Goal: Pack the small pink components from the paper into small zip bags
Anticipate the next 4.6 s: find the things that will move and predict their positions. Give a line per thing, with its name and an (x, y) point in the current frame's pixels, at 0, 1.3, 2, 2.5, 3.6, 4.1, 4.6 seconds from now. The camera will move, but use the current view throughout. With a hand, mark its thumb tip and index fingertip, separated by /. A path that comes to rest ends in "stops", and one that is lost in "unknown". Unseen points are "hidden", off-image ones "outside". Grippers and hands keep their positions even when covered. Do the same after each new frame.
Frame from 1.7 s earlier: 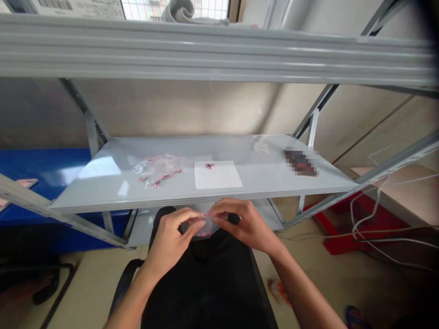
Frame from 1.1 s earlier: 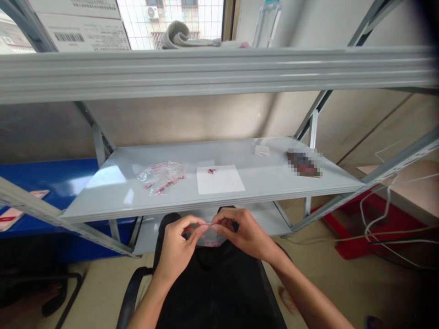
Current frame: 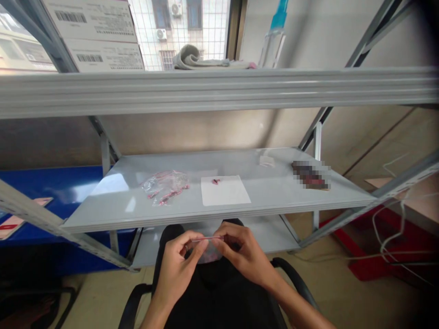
small clear zip bag: (209, 249) (209, 258) (212, 251) (213, 252) (170, 195) hidden hidden
small clear zip bag: (267, 160) (267, 160) (267, 160) (267, 160) (228, 192) (205, 226) (199, 231)
left hand: (208, 242)/(208, 245) (210, 247)/(209, 254) (210, 243)/(208, 252) (205, 238)/(207, 246) (215, 214)/(215, 194) (201, 217)/(202, 208) (198, 222)/(198, 208)
right hand: (215, 242)/(214, 248) (214, 246)/(215, 253) (218, 246)/(218, 250) (216, 244)/(212, 248) (237, 189)/(231, 188) (220, 176)/(216, 175) (215, 182)/(211, 181)

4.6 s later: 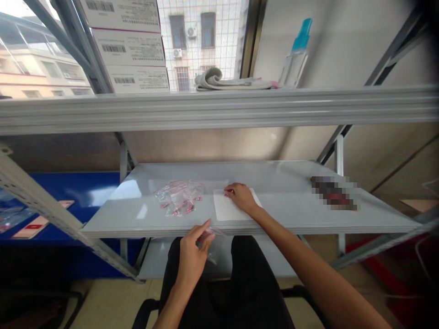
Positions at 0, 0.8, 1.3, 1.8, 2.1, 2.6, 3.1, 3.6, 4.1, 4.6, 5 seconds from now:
small clear zip bag: (216, 247) (218, 244) (218, 244) (219, 245) (219, 246) (219, 247) (223, 248) (226, 249) (222, 247) (218, 245) (220, 251)
small pink components: (228, 193) (228, 197) (228, 197) (228, 197) (228, 197) (228, 197) (228, 197) (228, 197) (227, 197) (226, 198) (221, 260)
left hand: (212, 235)/(213, 220) (215, 231)/(214, 220) (213, 232)/(211, 222) (213, 233)/(212, 226) (212, 233)/(211, 226) (212, 234)/(212, 226) (219, 237)/(220, 227) (222, 238)/(222, 228) (215, 236)/(215, 227) (211, 234)/(210, 225) (217, 239)/(218, 229)
right hand: (228, 193)/(224, 191) (219, 219)/(215, 213) (219, 218)/(217, 222) (220, 218)/(217, 220) (220, 219)/(217, 221) (225, 212)/(224, 212) (226, 228)/(217, 231) (227, 236)/(219, 227) (230, 198)/(225, 200) (228, 202)/(225, 205) (222, 233)/(216, 238)

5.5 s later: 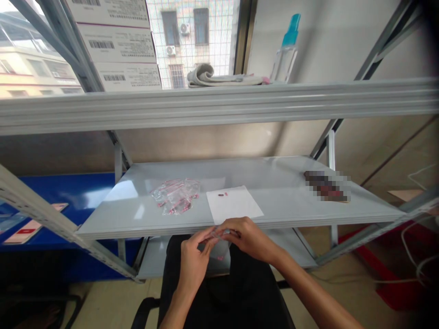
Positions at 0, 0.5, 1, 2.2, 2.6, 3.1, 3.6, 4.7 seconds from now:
small clear zip bag: (219, 249) (218, 245) (217, 245) (219, 245) (225, 251) (223, 247) (224, 249) (226, 259)
small pink components: (220, 259) (216, 256) (215, 257) (215, 256) (222, 261) (220, 257) (222, 257) (232, 269)
left hand: (217, 239)/(218, 229) (214, 238)/(213, 228) (213, 237)/(212, 228) (213, 239)/(213, 228) (220, 241)/(220, 230) (215, 238)/(213, 228) (218, 239)/(216, 228) (221, 242)/(220, 245)
right hand: (221, 239)/(215, 238) (229, 193)/(225, 190) (229, 194)/(226, 195) (227, 229)/(223, 229) (227, 242)/(220, 236) (219, 189)/(220, 183) (224, 237)/(219, 239) (224, 242)/(225, 248)

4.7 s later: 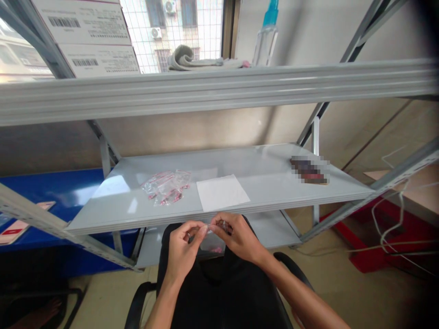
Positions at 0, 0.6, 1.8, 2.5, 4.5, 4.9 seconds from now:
pile of filled zip bags: (167, 187) (167, 187) (167, 187) (167, 187) (161, 157) (165, 180)
left hand: (207, 227)/(207, 230) (208, 229)/(208, 233) (208, 229)/(209, 235) (208, 235)/(207, 242) (160, 156)/(161, 151) (163, 201)/(164, 180)
right hand: (211, 227)/(211, 232) (211, 230)/(213, 238) (214, 228)/(219, 241) (211, 235)/(212, 242) (170, 159)/(164, 146) (168, 189)/(158, 174)

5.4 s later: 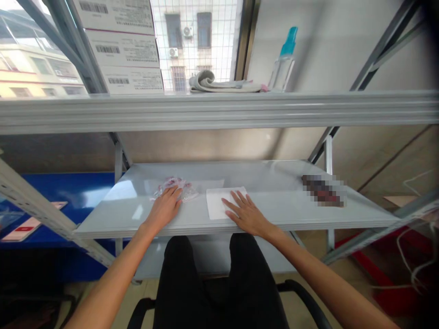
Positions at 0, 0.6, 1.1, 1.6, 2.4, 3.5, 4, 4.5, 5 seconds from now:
small clear zip bag: hidden (166, 196) (209, 213) (250, 217) (234, 235) (221, 192) (219, 191) (220, 190) (219, 187)
small pink components: hidden hidden hidden (252, 213) hidden (222, 189) (210, 197) (215, 193) (214, 190)
left hand: (180, 200)/(185, 190) (170, 193)/(171, 192) (208, 218)/(213, 215) (222, 223)/(226, 215) (235, 246)/(234, 257) (210, 204)/(209, 197) (215, 192)/(209, 189) (215, 189)/(212, 186) (211, 183)/(211, 182)
right hand: (230, 214)/(225, 200) (223, 206)/(217, 202) (206, 209)/(205, 215) (251, 217)/(249, 215) (231, 238)/(235, 252) (226, 189)/(228, 184) (227, 192)/(227, 188) (228, 194)/(229, 189) (228, 194)/(227, 193)

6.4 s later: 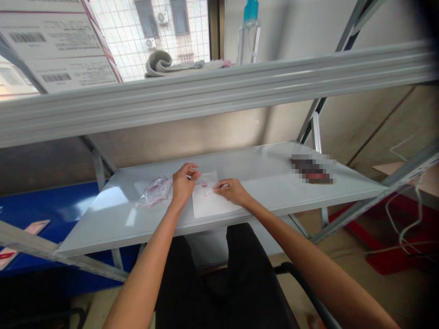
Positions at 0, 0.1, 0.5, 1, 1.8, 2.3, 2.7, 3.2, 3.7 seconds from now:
small clear zip bag: (206, 183) (206, 183) (207, 183) (210, 185) (227, 165) (249, 170) (246, 175) stops
small clear zip bag: hidden hidden hidden hidden hidden hidden (148, 204) (188, 252) (218, 284)
small pink components: (204, 186) (204, 185) (208, 191) stops
left hand: (199, 174)/(199, 168) (199, 174)/(199, 168) (202, 176)/(202, 175) (203, 193)/(205, 187) (198, 196)/(203, 185) (151, 204)/(158, 193) (152, 208)/(153, 203) (187, 252)/(188, 254) (218, 270)/(222, 279)
right hand: (215, 191)/(215, 192) (215, 191)/(215, 192) (215, 191)/(214, 192) (215, 191)/(217, 194) (229, 174)/(229, 174) (256, 171)/(257, 171) (246, 191)/(240, 189) (182, 246)/(188, 256) (212, 262)/(220, 267)

